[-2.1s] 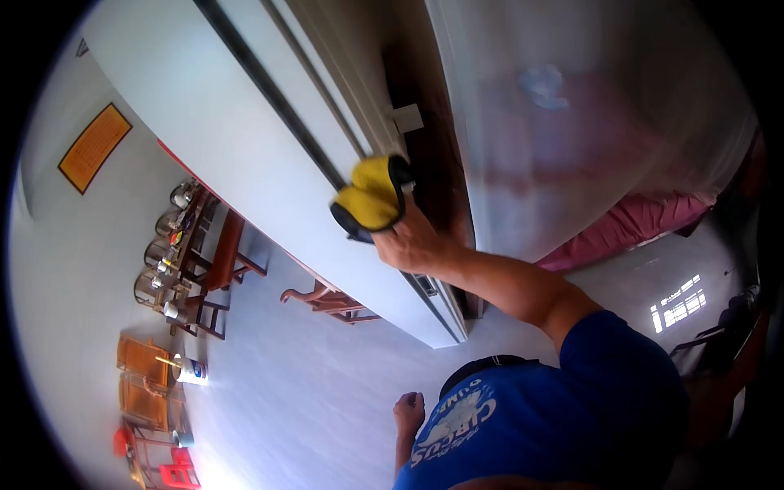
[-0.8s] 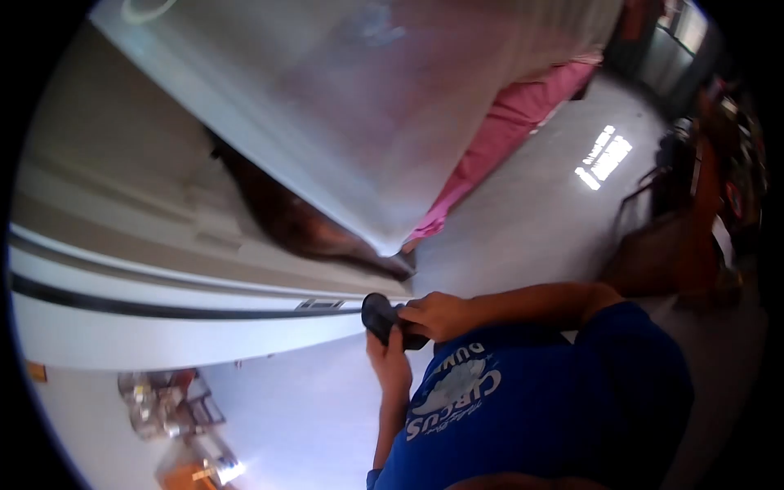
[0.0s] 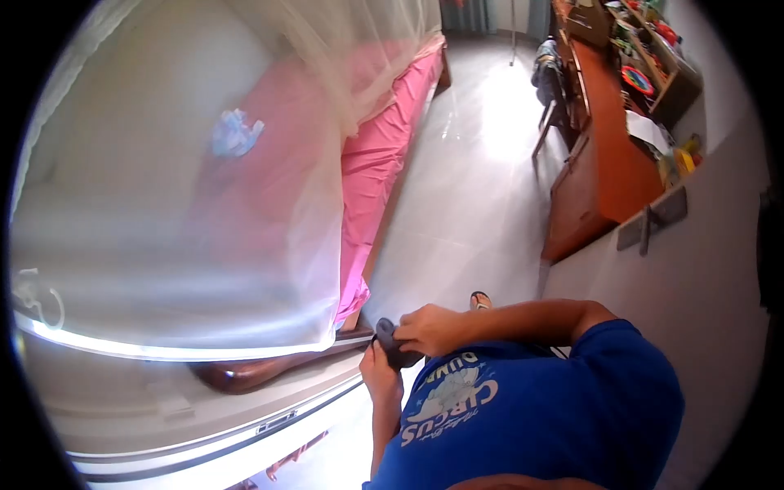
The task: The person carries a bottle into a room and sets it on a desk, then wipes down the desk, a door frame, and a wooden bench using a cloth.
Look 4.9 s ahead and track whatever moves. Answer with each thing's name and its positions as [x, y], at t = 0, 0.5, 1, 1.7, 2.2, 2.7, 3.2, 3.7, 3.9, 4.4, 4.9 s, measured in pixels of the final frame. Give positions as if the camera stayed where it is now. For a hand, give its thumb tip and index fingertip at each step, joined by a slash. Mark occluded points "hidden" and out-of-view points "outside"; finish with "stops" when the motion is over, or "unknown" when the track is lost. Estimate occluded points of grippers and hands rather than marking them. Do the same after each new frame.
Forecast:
yellow and dark gray cleaning cloth: [393, 343] [419, 268] [419, 269] [412, 307] [394, 329] [362, 356] [323, 400] [181, 471] [186, 446] [196, 446] hidden
left hand: [374, 342]/[387, 334] [392, 275]/[402, 286] [388, 275]/[397, 285] [380, 308]/[387, 312] [370, 337]/[377, 334] [332, 370]/[335, 372] [294, 414]/[311, 380] [199, 450]/[172, 458] [205, 434]/[181, 432] [212, 425]/[191, 428] unknown
right hand: [405, 348]/[405, 339] [449, 257]/[441, 253] [448, 259]/[439, 257] [425, 290]/[425, 286] [390, 310]/[384, 310] [344, 315]/[348, 321] [354, 423]/[331, 422] [367, 353]/[358, 351] [381, 338]/[374, 335] [382, 341]/[379, 335] [389, 326]/[384, 320]

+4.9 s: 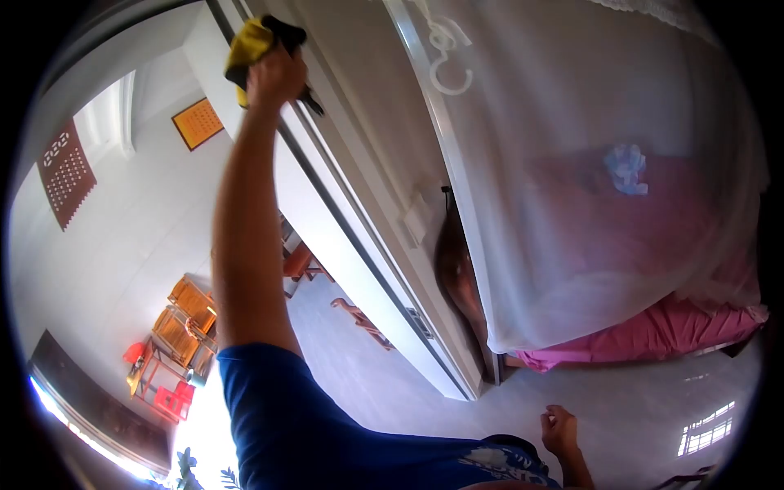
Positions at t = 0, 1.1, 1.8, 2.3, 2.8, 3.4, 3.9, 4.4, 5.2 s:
yellow and dark gray cleaning cloth: [260, 47] [372, 243] [329, 226] [338, 249] [325, 274] [340, 288] [303, 217] [374, 271] [371, 265]
left hand: [296, 47]/[279, 40] [401, 263]/[400, 236] [361, 238]/[338, 222] [370, 257]/[359, 249] [361, 279]/[337, 263] [361, 293]/[354, 279] [343, 231]/[326, 217] [399, 288]/[389, 274] [406, 274]/[384, 255]
right hand: [545, 417]/[548, 410] [543, 423]/[551, 416] [538, 438]/[548, 439] [535, 428]/[541, 428] [531, 428]/[537, 427] [536, 437]/[542, 439] [534, 426]/[540, 425] [526, 429]/[532, 427] [544, 415]/[547, 413]

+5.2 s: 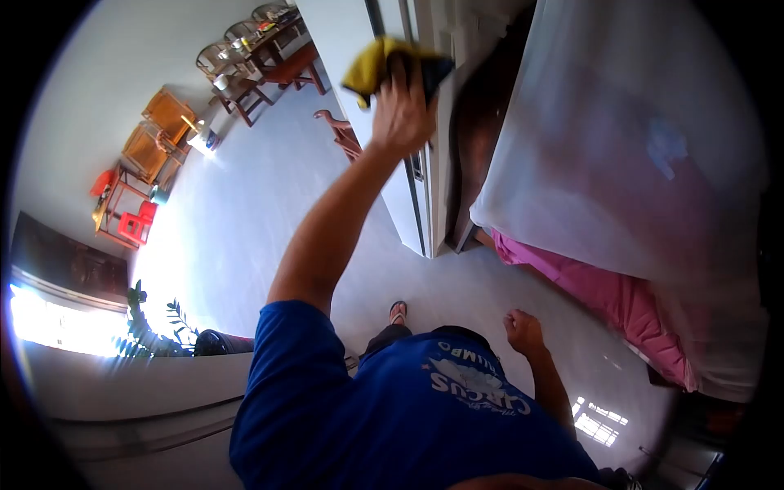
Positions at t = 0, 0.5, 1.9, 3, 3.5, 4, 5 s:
yellow and dark gray cleaning cloth: [392, 69] [350, 72] [323, 19] [358, 160] [247, 186] [211, 193] [227, 125]
left hand: [433, 95]/[414, 61] [387, 91]/[372, 73] [351, 36]/[333, 5] [354, 150]/[368, 154] [238, 174]/[254, 176] [192, 189]/[203, 185] [219, 119]/[222, 121]
right hand: [507, 320]/[510, 318] [494, 322]/[499, 319] [404, 260]/[414, 258] [364, 209]/[370, 205] [281, 184]/[285, 185] [229, 176]/[228, 181] [236, 122]/[236, 124]

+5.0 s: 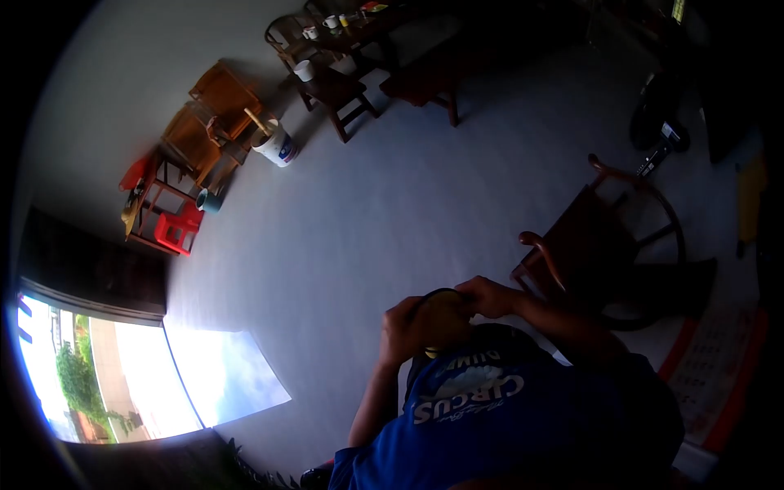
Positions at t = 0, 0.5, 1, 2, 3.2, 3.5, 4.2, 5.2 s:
yellow and dark gray cleaning cloth: [441, 318] [387, 198] [390, 145] [445, 37] outside outside outside [494, 2]
left hand: [425, 307]/[425, 302] [354, 204]/[354, 199] [378, 143]/[396, 136] [462, 28]/[465, 19] outside outside outside outside/[495, 1]
right hand: [457, 309]/[450, 306] [384, 186]/[390, 192] [383, 175]/[378, 167] [471, 53]/[466, 58] [509, 19]/[511, 23] [525, 21]/[526, 25] [533, 14]/[533, 17] [567, 27]/[568, 29]

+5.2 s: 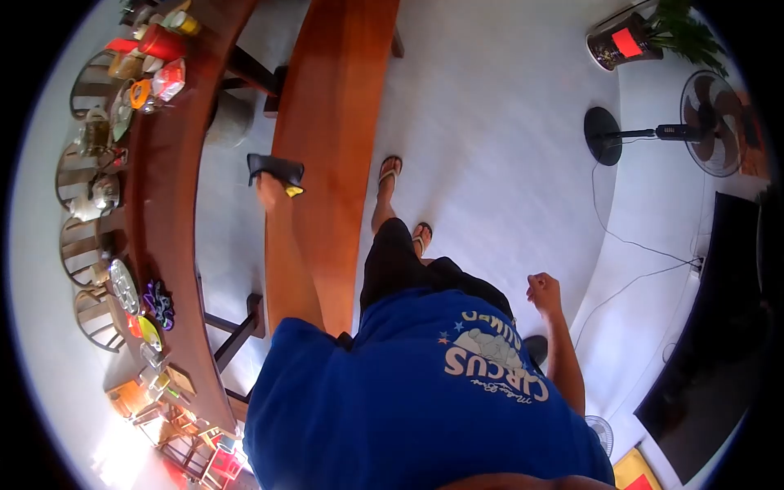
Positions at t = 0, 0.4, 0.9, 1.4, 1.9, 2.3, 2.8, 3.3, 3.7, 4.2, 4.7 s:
yellow and dark gray cleaning cloth: [277, 173] [350, 140] [358, 79] [337, 135] [333, 87] [343, 89] [344, 98] [343, 97] [338, 92] [313, 68] [317, 103]
left hand: [265, 165]/[274, 160] [371, 145]/[356, 136] [388, 97]/[374, 79] [365, 148]/[352, 129] [347, 87]/[338, 79] [362, 91]/[348, 80] [358, 92]/[343, 82] [356, 91]/[345, 80] [346, 95]/[345, 83] [331, 71]/[321, 57] [329, 118]/[331, 98]
right hand: [528, 276]/[527, 283] [509, 237]/[510, 244] [481, 192]/[483, 200] [488, 188]/[491, 197] [481, 168]/[482, 176] [457, 172]/[457, 178] [449, 205]/[448, 212] [446, 208]/[446, 214] [429, 210]/[431, 213] [430, 208]/[435, 212] [432, 184]/[435, 187]

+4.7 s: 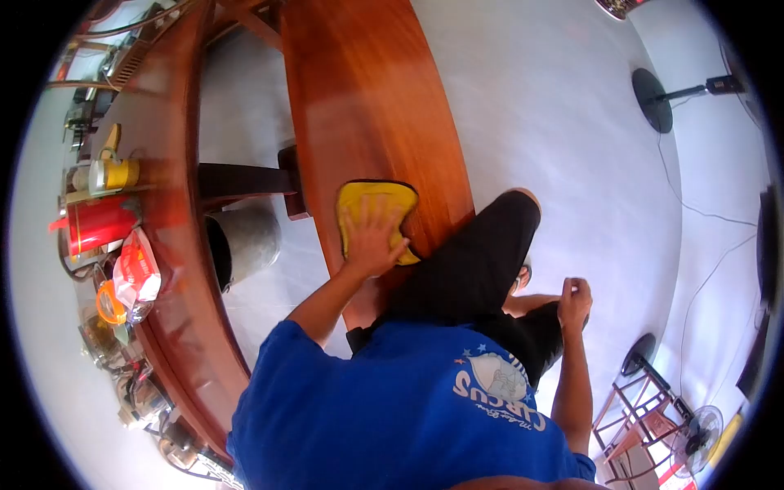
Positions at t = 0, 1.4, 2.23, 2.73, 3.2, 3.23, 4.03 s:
yellow and dark gray cleaning cloth: [376, 218] outside [396, 152] [495, 218] [606, 365] [606, 372] [476, 480]
left hand: [406, 237]/[394, 202] outside [428, 175]/[418, 142] [497, 193]/[513, 196] [616, 373]/[608, 392] [627, 358]/[617, 381] [521, 456]/[531, 448]
right hand: [568, 279]/[571, 280] [425, 160]/[445, 133] [447, 189]/[460, 165] [546, 276]/[544, 271] [588, 387]/[593, 388] [597, 378]/[597, 380] [463, 478]/[471, 479]

